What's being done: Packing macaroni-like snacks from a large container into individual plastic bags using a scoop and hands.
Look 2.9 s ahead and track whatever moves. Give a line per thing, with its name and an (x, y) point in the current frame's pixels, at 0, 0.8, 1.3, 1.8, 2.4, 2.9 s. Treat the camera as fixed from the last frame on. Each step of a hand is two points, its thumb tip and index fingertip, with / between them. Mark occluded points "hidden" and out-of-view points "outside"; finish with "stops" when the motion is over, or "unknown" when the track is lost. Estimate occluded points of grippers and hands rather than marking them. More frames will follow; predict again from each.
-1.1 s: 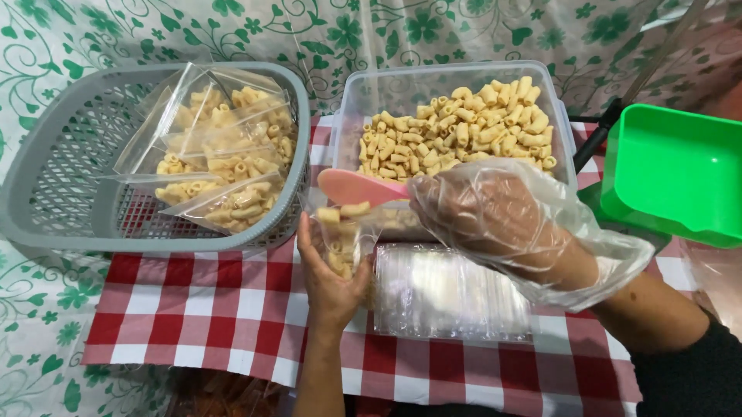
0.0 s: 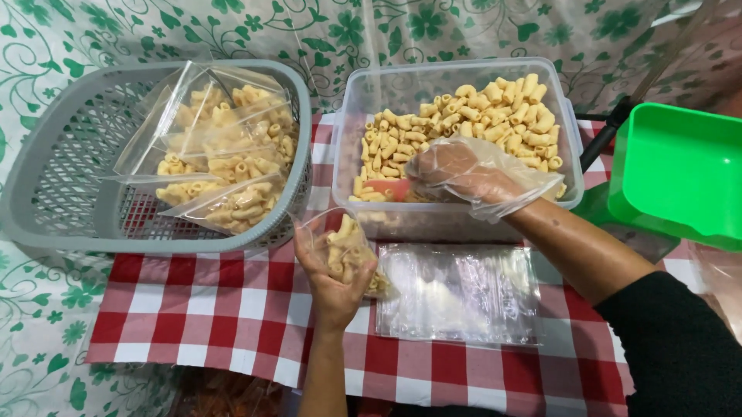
pink plastic scoop: (397, 188) (406, 172) (395, 151) (366, 189) (418, 184) (414, 180)
clear plastic bag of macaroni snacks: (348, 255) (351, 257) (354, 256) (353, 250) (376, 252) (419, 255)
left hand: (377, 263)/(294, 226) (368, 258)/(290, 222) (373, 254)/(300, 213) (376, 257)/(298, 218) (404, 273)/(305, 246) (433, 292)/(351, 247)
right hand: (422, 184)/(430, 182) (441, 164)/(436, 163) (443, 150)/(434, 152) (433, 171)/(433, 143) (455, 173)/(469, 179) (456, 273)/(432, 248)

